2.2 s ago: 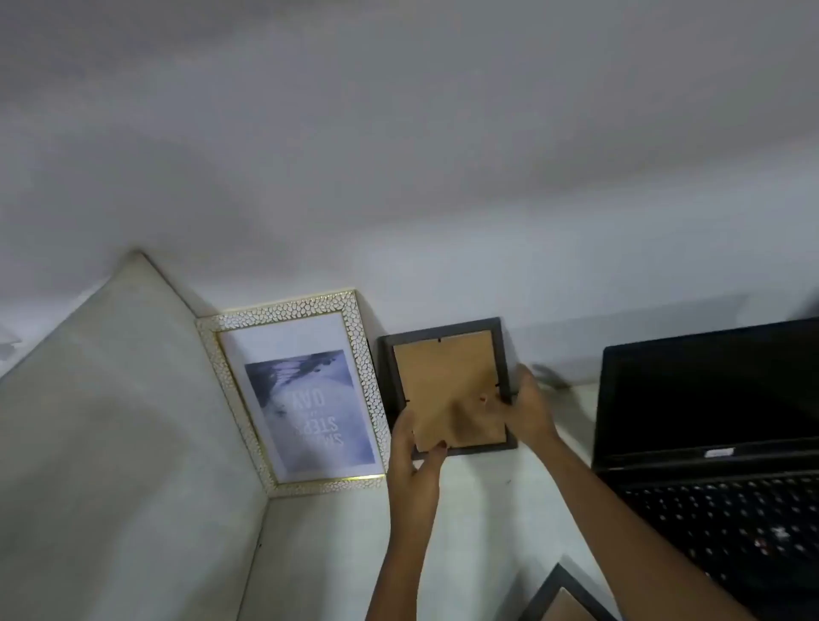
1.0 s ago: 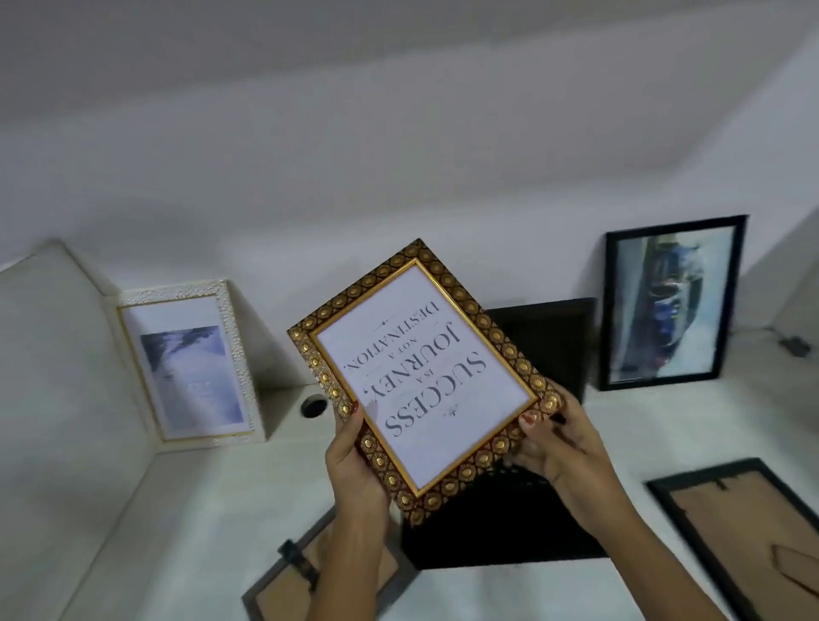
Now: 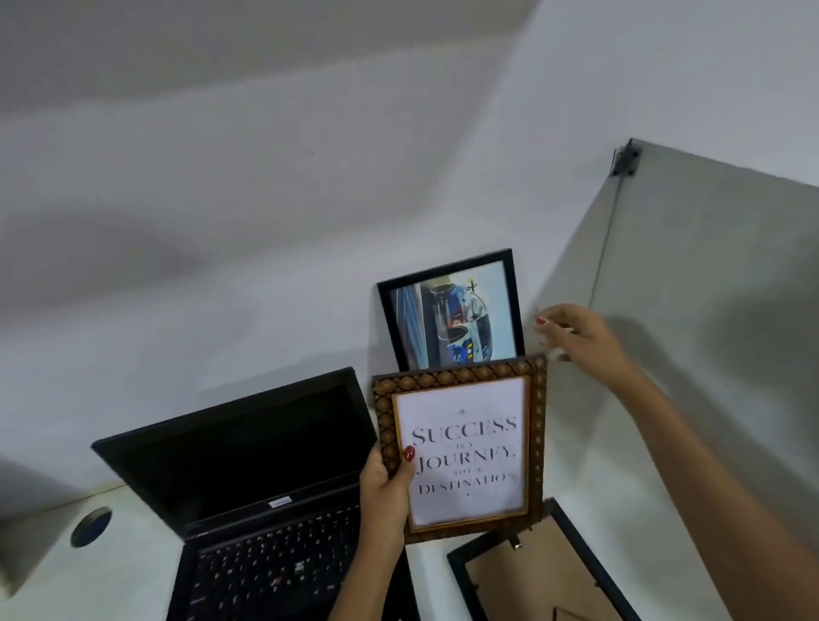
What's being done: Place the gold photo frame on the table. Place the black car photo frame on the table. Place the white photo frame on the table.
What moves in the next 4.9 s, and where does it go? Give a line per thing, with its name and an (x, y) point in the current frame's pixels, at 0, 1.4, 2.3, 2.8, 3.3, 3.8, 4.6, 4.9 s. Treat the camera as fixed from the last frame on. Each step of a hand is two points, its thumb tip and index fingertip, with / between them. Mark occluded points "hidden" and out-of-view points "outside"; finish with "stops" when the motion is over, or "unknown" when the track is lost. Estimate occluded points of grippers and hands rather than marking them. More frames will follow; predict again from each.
ornate gold 'Success is a Journey' photo frame: (461, 449) (442, 368) (435, 374) stops
black car photo frame: (454, 320) (549, 365) (526, 376) (432, 394) (101, 527) outside outside outside
left hand: (416, 450)/(413, 429) (403, 366)/(405, 362) (441, 400)/(415, 382) (379, 458)/(368, 437) outside/(93, 571) outside outside outside
right hand: (535, 319)/(531, 316) (630, 360)/(618, 350) (611, 374)/(606, 375) (536, 363)/(530, 341) (48, 505)/(78, 463) outside outside outside

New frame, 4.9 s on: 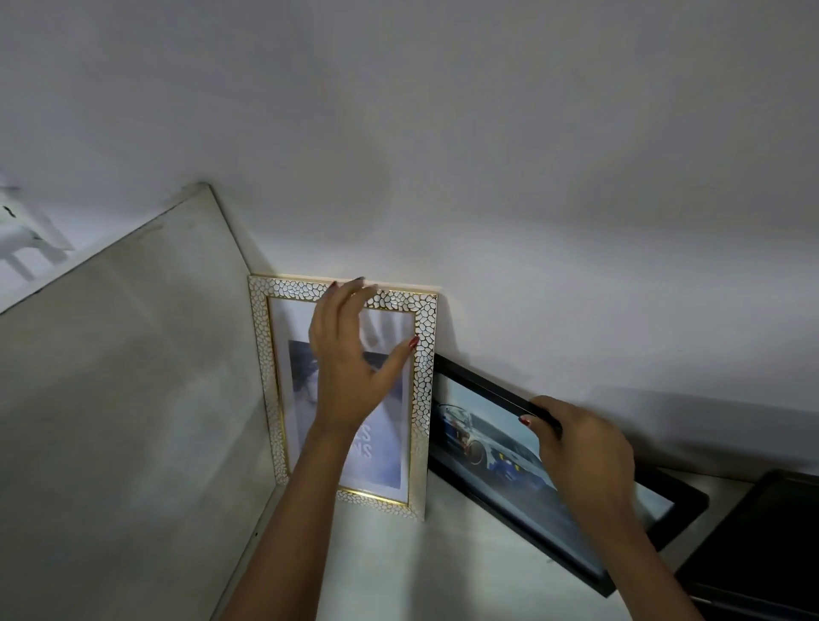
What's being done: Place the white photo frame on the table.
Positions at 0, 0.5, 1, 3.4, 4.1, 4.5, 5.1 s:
black car photo frame: (531, 469) (514, 459) (489, 435) (473, 429) stops
white and gold 'Small Steps' photo frame: (346, 394) (341, 410) (322, 425) hidden outside outside outside
left hand: (414, 332)/(378, 291) (433, 376)/(398, 320) (412, 408)/(372, 353) unknown
right hand: (527, 419)/(533, 417) (498, 411)/(502, 417) (492, 385)/(482, 358) unknown

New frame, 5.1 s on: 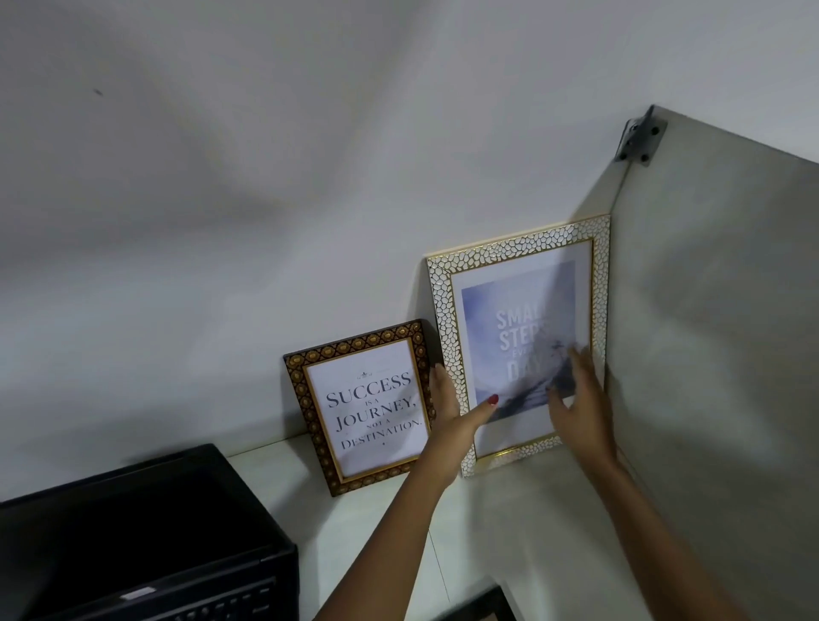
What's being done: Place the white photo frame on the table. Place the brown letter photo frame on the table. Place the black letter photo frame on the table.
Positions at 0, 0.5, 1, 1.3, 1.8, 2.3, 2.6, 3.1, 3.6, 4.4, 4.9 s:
brown 'Stay Focused' photo frame: (481, 609) (481, 609) outside outside outside outside outside outside outside stops
left hand: (498, 398)/(443, 360) (439, 548)/(410, 494) outside outside unknown
right hand: (549, 387)/(566, 347) outside/(517, 583) outside outside unknown

